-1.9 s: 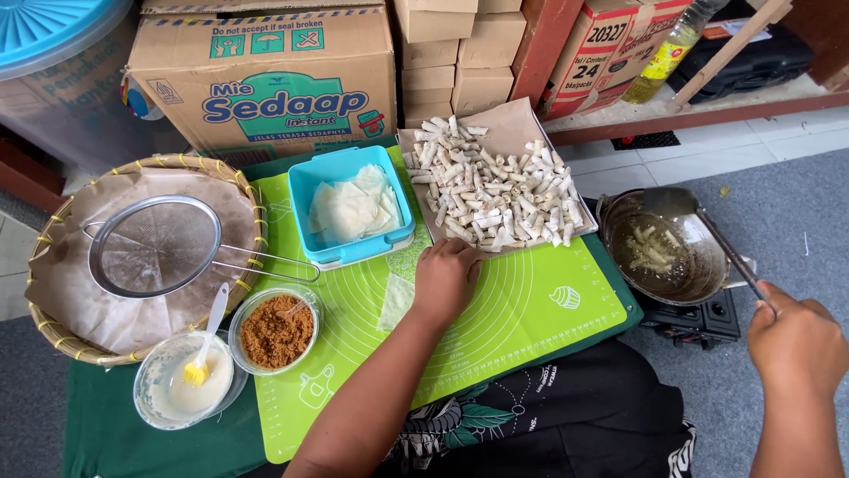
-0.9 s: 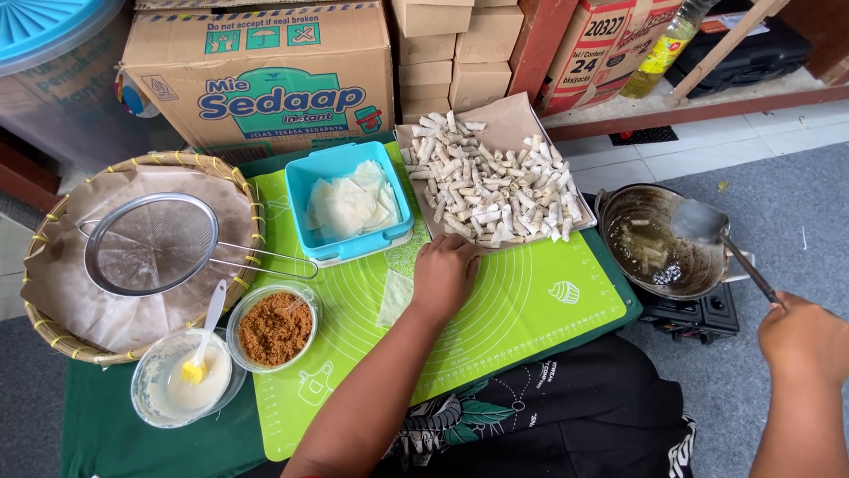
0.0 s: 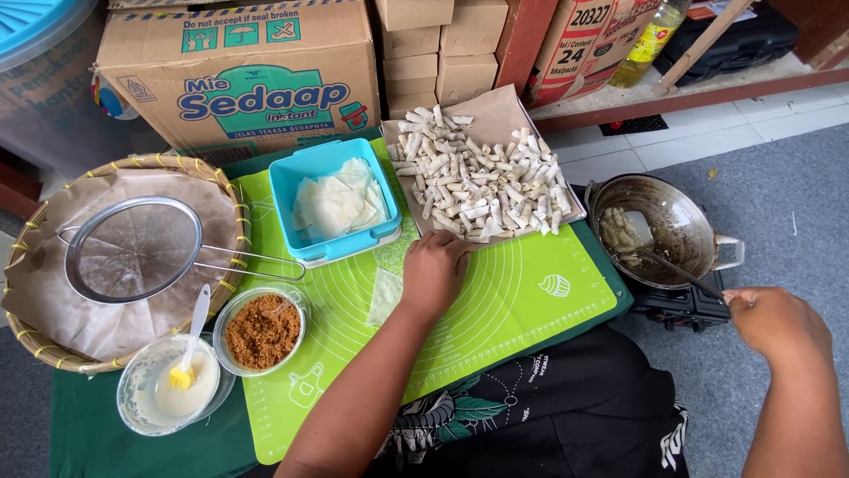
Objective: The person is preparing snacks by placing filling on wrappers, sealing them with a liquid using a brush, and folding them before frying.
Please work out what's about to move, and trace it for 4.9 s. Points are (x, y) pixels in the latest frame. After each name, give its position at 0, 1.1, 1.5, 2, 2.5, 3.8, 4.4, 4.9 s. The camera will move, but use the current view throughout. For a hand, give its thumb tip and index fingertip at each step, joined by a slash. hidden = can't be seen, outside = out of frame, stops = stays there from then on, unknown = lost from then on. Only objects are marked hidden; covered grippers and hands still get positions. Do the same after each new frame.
metal spatula: (674, 268) (696, 235) (690, 231) (691, 226) (708, 217) (511, 174) (503, 175) (495, 200)
left hand: (462, 252)/(469, 249) (373, 232)/(377, 223) (372, 228)/(377, 225) (372, 228)/(375, 225) (370, 228)/(375, 223) (370, 237)/(371, 226) (368, 230)/(370, 221) (337, 277)/(335, 260)
right hand: (735, 293)/(727, 299) (749, 311)/(747, 290) (748, 298)/(743, 280) (763, 286)/(753, 267) (779, 279)/(770, 262) (569, 245)/(569, 225) (561, 226)/(564, 208) (388, 287)/(383, 279)

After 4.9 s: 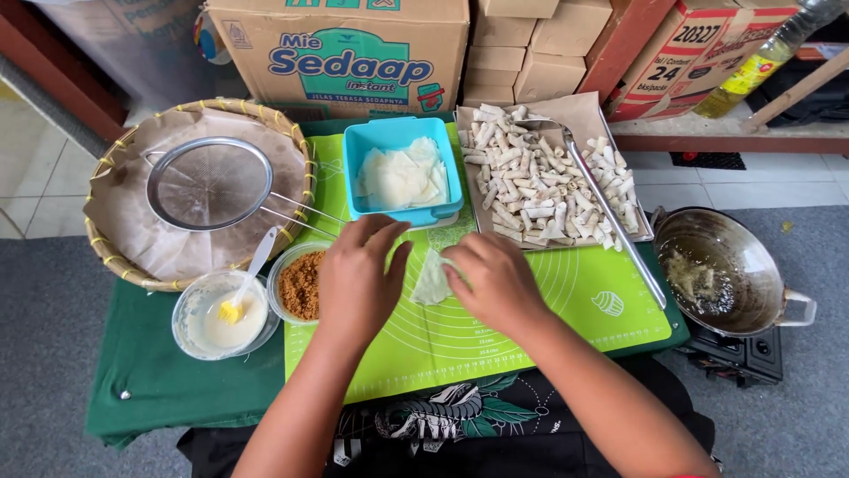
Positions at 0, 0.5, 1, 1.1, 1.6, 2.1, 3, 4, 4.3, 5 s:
clear plastic cup of white paste: (220, 315) (225, 313) (217, 308) (209, 297) (369, 259) (405, 256) (404, 253) (398, 248) (377, 243) (219, 311)
pastry brush with yellow bristles: (248, 278) (250, 278) (238, 270) (232, 257) (383, 220) (432, 220) (488, 195) (488, 200) (482, 183) (486, 186)
left hand: (405, 245)/(406, 228) (266, 334)/(170, 256) (251, 344)/(190, 264) (244, 335)/(178, 251) (388, 308)/(353, 198) (425, 313)/(402, 199) (429, 308)/(396, 193) (423, 299)/(388, 189) (407, 295)/(355, 183) (253, 343)/(188, 261)
right hand: (448, 267)/(443, 258) (322, 248)/(307, 220) (286, 245)/(267, 217) (283, 238)/(269, 203) (399, 201)/(383, 195) (453, 211)/(438, 209) (535, 163)/(520, 150) (547, 175)/(531, 168) (555, 165)/(536, 159) (547, 168)/(533, 169)

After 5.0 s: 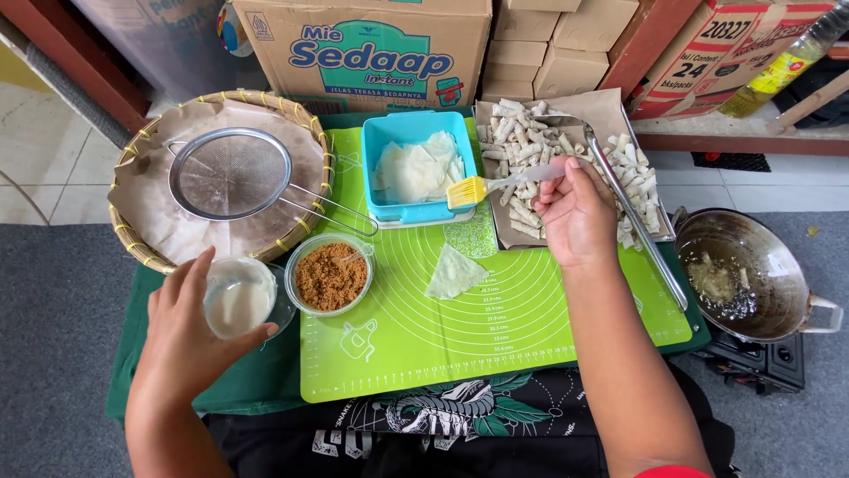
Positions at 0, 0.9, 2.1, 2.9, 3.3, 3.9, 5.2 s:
pastry brush with yellow bristles: (504, 182) (500, 220) (491, 227) (492, 224) (502, 220) (398, 187) (271, 251)
left hand: (271, 331)/(209, 249) (439, 299)/(448, 278) (438, 304)/(437, 287) (439, 305)/(437, 287) (439, 306)/(437, 285) (260, 255)/(257, 233) (272, 284)/(250, 265)
right hand: (569, 163)/(555, 164) (543, 194)/(530, 191) (528, 203)/(514, 201) (537, 199)/(522, 197) (548, 194)/(534, 192) (458, 179)/(444, 168) (372, 256)/(377, 253)

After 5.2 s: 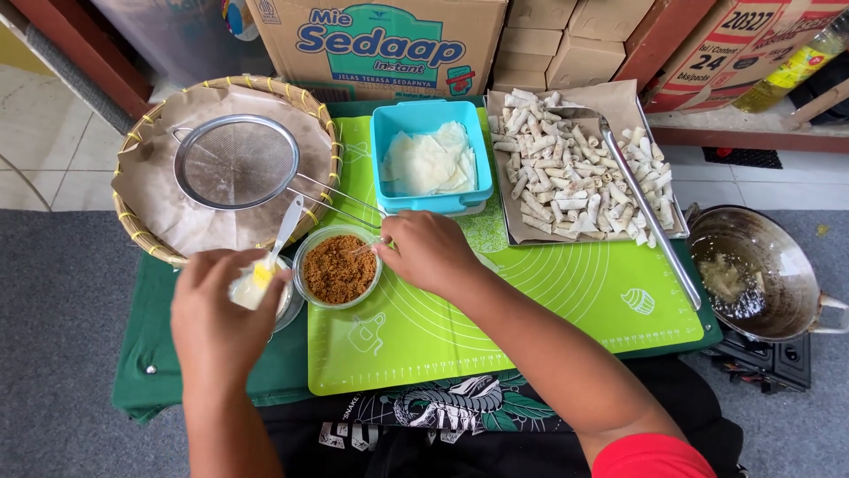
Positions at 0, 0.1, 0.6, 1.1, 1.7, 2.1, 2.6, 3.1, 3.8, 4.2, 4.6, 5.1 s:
small clear plastic spoon: (361, 248) (361, 248) (372, 245) (360, 250) (364, 256) (367, 248) (380, 242) (415, 234) (499, 250) (493, 255) stops
left hand: (284, 276)/(261, 256) (317, 289)/(287, 261) (339, 308)/(291, 256) (341, 309)/(293, 255) (338, 309)/(297, 255) (335, 310)/(298, 255) (336, 309)/(297, 255) (352, 290)/(325, 253) (447, 303)/(443, 284) (444, 298)/(440, 282) stops
right hand: (384, 248)/(389, 245) (384, 244)/(387, 247) (389, 245)/(395, 253) (378, 240)/(381, 248) (381, 249)/(398, 267) (387, 238)/(390, 253) (404, 230)/(404, 247) (440, 227)/(434, 238) (527, 251)/(518, 258) stops

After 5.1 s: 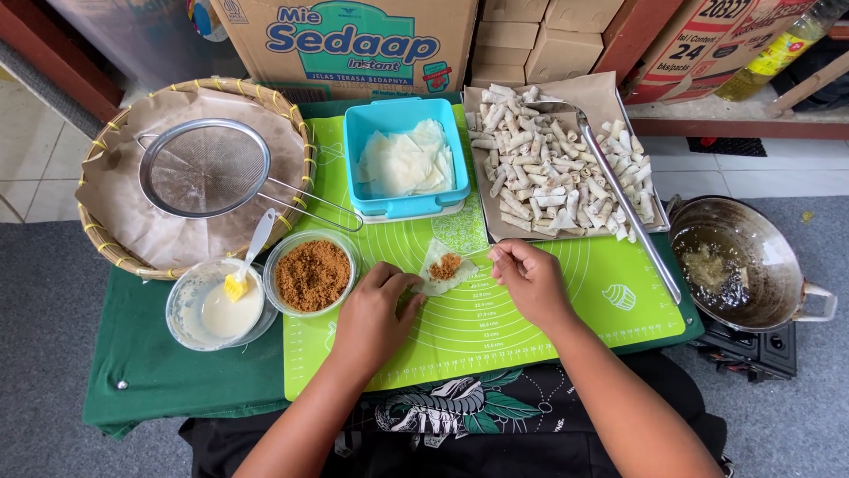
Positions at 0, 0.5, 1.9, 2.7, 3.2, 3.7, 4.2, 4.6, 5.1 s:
left hand: (419, 297)/(415, 285) (419, 301)/(415, 289) (348, 301)/(312, 271) (424, 305)/(411, 290) (430, 291)/(428, 284) (431, 287)/(429, 271) (431, 287)/(427, 269) (428, 287)/(422, 266) (428, 284)/(425, 256)
right hand: (499, 254)/(492, 262) (501, 249)/(493, 257) (407, 239)/(406, 244) (470, 272)/(476, 268) (466, 274)/(466, 262) (462, 272)/(456, 259) (451, 272)/(442, 266) (446, 278)/(438, 273) (450, 281)/(444, 275)

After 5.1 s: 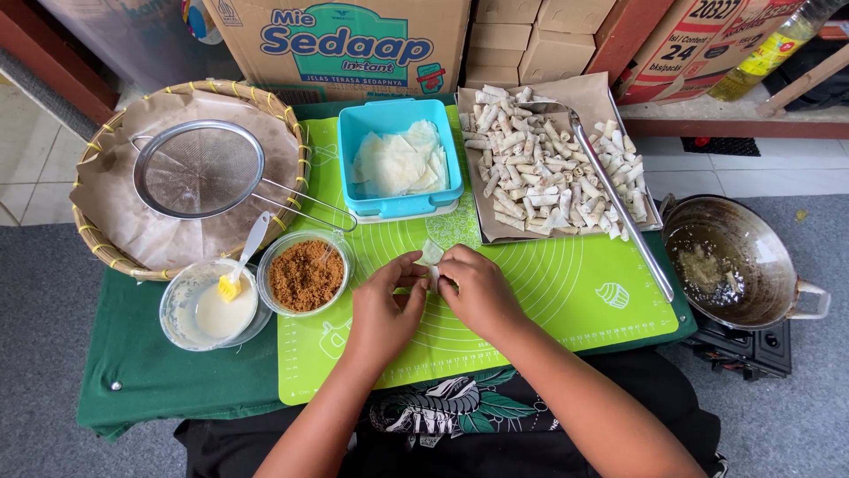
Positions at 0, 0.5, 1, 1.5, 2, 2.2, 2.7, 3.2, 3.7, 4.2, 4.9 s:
left hand: (420, 284)/(418, 256) (419, 290)/(424, 259) (423, 293)/(428, 286) (424, 293)/(426, 284) (426, 283)/(423, 280) (427, 282)/(422, 283) (424, 280)/(423, 277) (424, 283)/(421, 280) (424, 280)/(419, 286) (418, 283)/(418, 282) (422, 277)/(417, 279)

